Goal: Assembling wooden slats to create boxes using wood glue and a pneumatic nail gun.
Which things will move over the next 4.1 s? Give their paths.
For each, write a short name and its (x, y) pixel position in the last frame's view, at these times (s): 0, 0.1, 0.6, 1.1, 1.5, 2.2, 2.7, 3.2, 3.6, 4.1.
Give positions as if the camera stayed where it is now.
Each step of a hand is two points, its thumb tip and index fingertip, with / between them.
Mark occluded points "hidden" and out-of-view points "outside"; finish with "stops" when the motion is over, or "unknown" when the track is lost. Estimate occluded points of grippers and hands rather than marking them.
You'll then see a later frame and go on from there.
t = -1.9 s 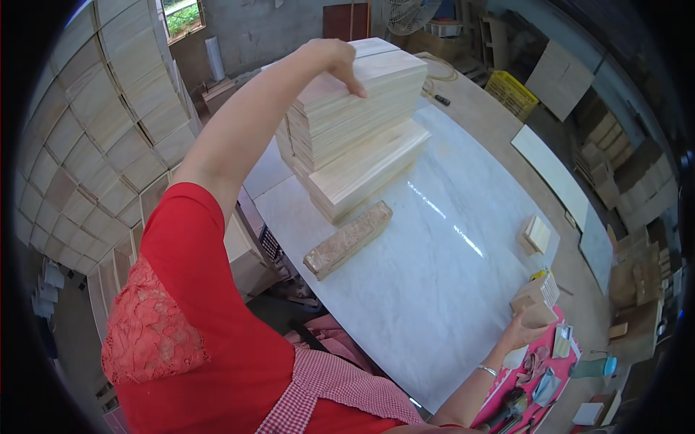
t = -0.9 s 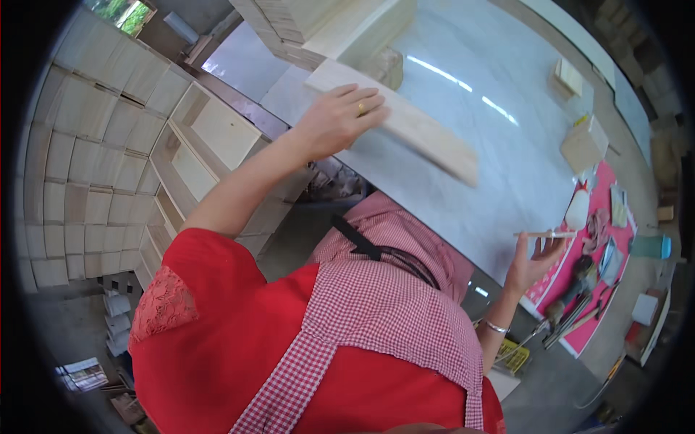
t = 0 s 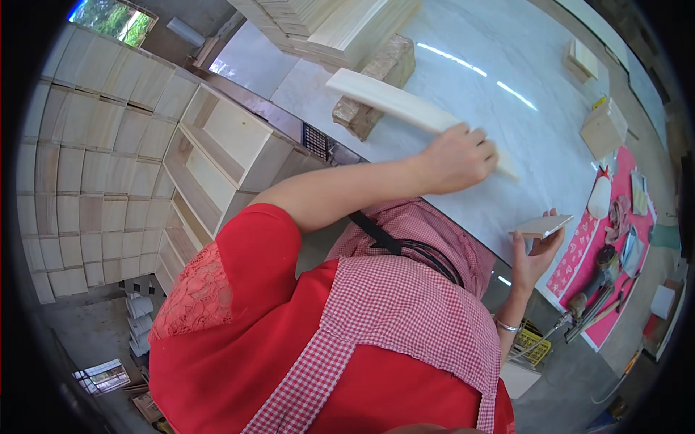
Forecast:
long wooden slat: (421, 115) (414, 123) (418, 127) (463, 144) (466, 142) stops
short wooden end piece: (542, 226) (539, 223) (531, 226) (500, 192) (499, 190) (499, 191) (500, 191) (504, 192) stops
left hand: (477, 169)/(479, 153) (461, 180)/(470, 164) (480, 191)/(497, 145) (483, 215)/(524, 166) (483, 208)/(523, 165) unknown
right hand: (517, 232)/(561, 218) (515, 229)/(559, 214) (508, 236)/(552, 213) (483, 214)/(516, 173) (481, 212)/(514, 172) (481, 217)/(513, 172) (482, 214)/(516, 173) (492, 215)/(513, 173) (489, 226)/(524, 179) (512, 265)/(527, 252)

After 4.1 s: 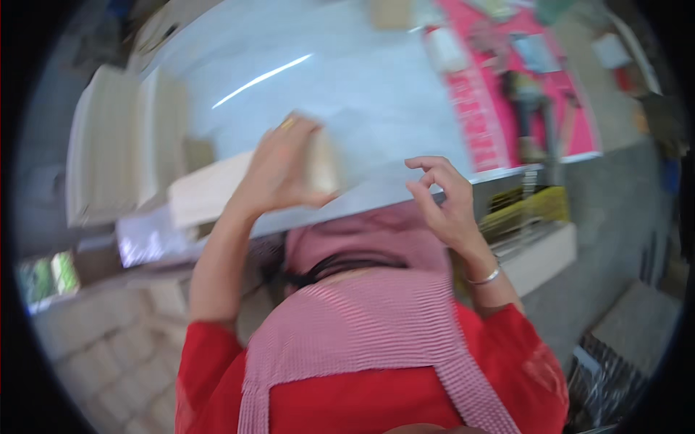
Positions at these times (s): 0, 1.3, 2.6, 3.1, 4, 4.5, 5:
long wooden slat: (243, 179) (252, 166) (253, 169) (254, 173) (251, 101) (289, 176) (289, 172)
short wooden end piece: hidden hidden hidden hidden (348, 14) (356, 0) (313, 24)
pneumatic nail gun: (529, 111) (414, 161) (349, 116) (325, 120) (514, 112) (514, 121) (514, 121)
left hand: (327, 190)/(319, 128) (345, 180)/(333, 122) (350, 182)/(322, 132) (352, 182)/(324, 136) (214, 111)/(226, 108) (270, 202)/(275, 195) (306, 242)/(309, 234)
right hand: (407, 201)/(409, 177) (441, 183)/(451, 141) (399, 132)/(405, 98) (386, 128)/(387, 91) (513, 137)/(527, 111) (380, 27)/(431, 12) (414, 54)/(432, 20)

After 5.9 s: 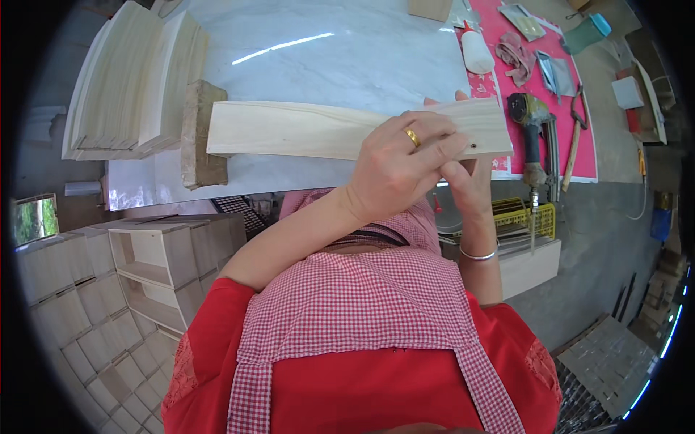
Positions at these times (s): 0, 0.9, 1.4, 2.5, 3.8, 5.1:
long wooden slat: (309, 129) (309, 129) (304, 128) (296, 133) (298, 132) (303, 131)
short wooden end piece: (472, 128) (439, 130) (436, 157) (415, 134) stops
left hand: (437, 158)/(464, 140) (426, 139)/(422, 127) (397, 168)/(405, 122) (391, 169)/(401, 100) stops
right hand: (442, 164)/(461, 94) (433, 136)/(456, 109) (423, 176)/(464, 117) (388, 169)/(402, 105) (386, 171)/(401, 106) (398, 164)/(392, 110)

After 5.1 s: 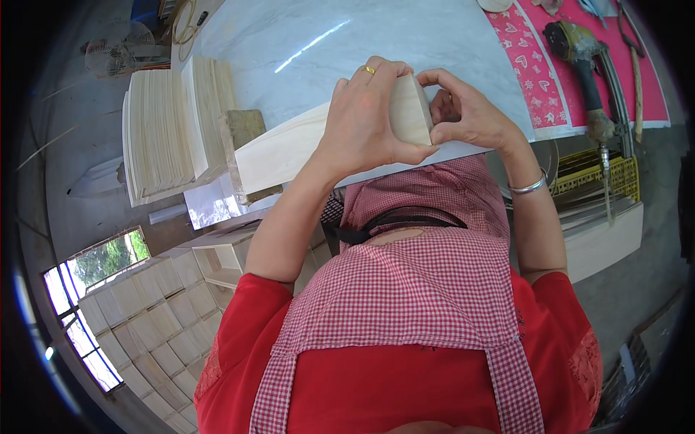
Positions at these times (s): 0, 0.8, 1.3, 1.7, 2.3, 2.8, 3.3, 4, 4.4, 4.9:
long wooden slat: (320, 136) (322, 139) (326, 126) (327, 119) (328, 116) (328, 118) (331, 121) (327, 122) (343, 137) (378, 132)
short wooden end piece: hidden hidden (268, 186) (273, 179) (275, 178) (275, 177) (276, 178) (273, 181) (247, 139) (293, 172)
short wooden end piece: (425, 106) hidden hidden hidden hidden hidden hidden hidden (418, 72) (465, 73)
pneumatic nail gun: (583, 67) (583, 67) (581, 47) (566, 68) (492, 122) (465, 130) (430, 58) (419, 54) (577, 36) (556, 73)
left hand: (425, 148)/(407, 77) (428, 140)/(407, 70) (441, 131)/(419, 63) (440, 135)/(419, 67) (443, 131)/(422, 69) (446, 129)/(413, 67) (448, 132)/(407, 70) (444, 131)/(402, 68) (365, 127)/(354, 121) (413, 141)/(393, 109)
right hand: (427, 144)/(413, 84) (537, 125)/(558, 85) (590, 80)/(600, 63) (583, 111)/(596, 100) (540, 153)/(534, 96) (528, 146)/(524, 88) (510, 66)/(501, 25) (511, 54)/(511, 17) (600, 70)/(598, 32) (508, 4)/outside

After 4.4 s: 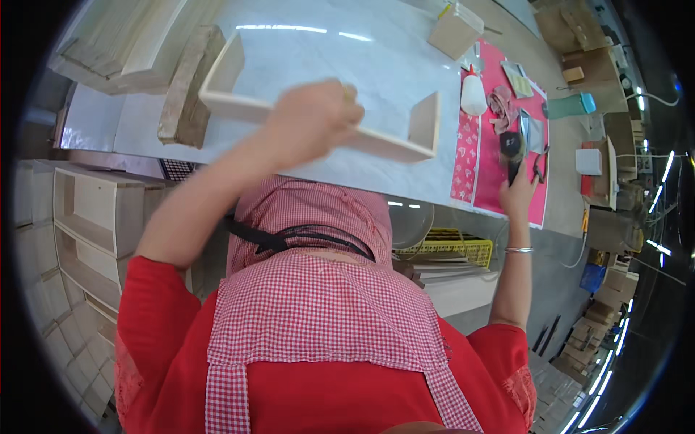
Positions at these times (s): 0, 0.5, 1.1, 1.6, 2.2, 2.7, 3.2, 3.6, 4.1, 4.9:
long wooden slat: (320, 128) (329, 140) (363, 139) (371, 142) (366, 142) (368, 140) (334, 127) (325, 124) stops
short wooden end piece: (225, 65) (223, 134) (273, 98) (287, 100) (287, 105) (287, 106) (240, 89) (224, 81) (224, 89) (223, 102)
short wooden end piece: (425, 122) (429, 137) (456, 148) (459, 149) (463, 150) (462, 149) (434, 148) (422, 142) (420, 140) (417, 136)
pneumatic nail gun: (513, 154) (516, 182) stops
white glue bottle with red nozzle: (472, 93) (472, 93) (529, 112) (333, 119) (297, 115) (305, 75) (489, 127) (497, 152) (505, 179) (498, 120)
left hand: (348, 132)/(340, 121) (354, 164)/(354, 129) (376, 163)/(380, 126) (365, 153)/(356, 115) (370, 152)/(362, 110) (366, 158)/(358, 117) (325, 148)/(328, 103) (312, 142)/(317, 98) unknown
right hand: (506, 177)/(521, 156) (477, 110)/(501, 107) (532, 122)/(534, 118) (361, 121)/(395, 76) (331, 123)/(364, 68) (336, 82)/(368, 40) (521, 141)/(529, 119) unknown

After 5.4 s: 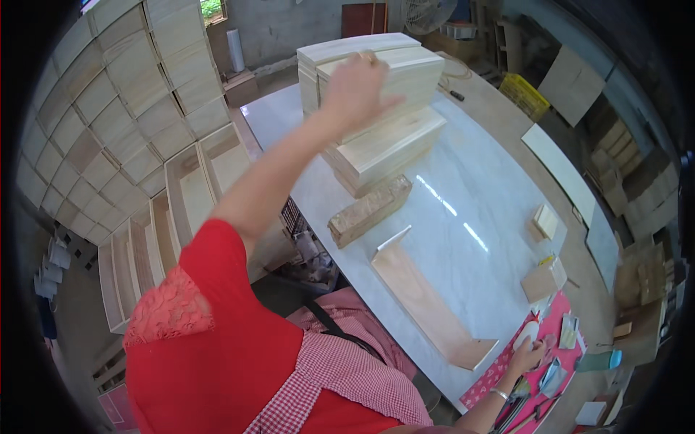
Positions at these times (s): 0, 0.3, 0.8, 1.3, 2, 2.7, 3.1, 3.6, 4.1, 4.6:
long wooden slat: (422, 306) (422, 306) (422, 306) (422, 306) (422, 306) (454, 332) hidden hidden hidden hidden
short wooden end piece: (391, 245) (391, 245) (391, 245) (391, 245) (391, 245) (353, 237) stops
short wooden end piece: (474, 354) (474, 354) (474, 354) (474, 354) (471, 346) (469, 341) (448, 320) stops
long wooden slat: (391, 60) (388, 62) (405, 69) (484, 280) (456, 267) (431, 277) (437, 285) (443, 288) stops
left hand: (400, 100)/(382, 74) (384, 82)/(355, 62) (388, 99)/(369, 48) (440, 237)/(451, 221) (479, 366)/(516, 337) (443, 334)/(481, 303) (440, 338)/(481, 309) stops
right hand: (529, 337)/(535, 344) (526, 355)/(534, 358) (531, 353)/(540, 351) (536, 342)/(534, 324) (499, 361)/(521, 351) (440, 355)/(480, 332) (426, 340)/(467, 316) stops

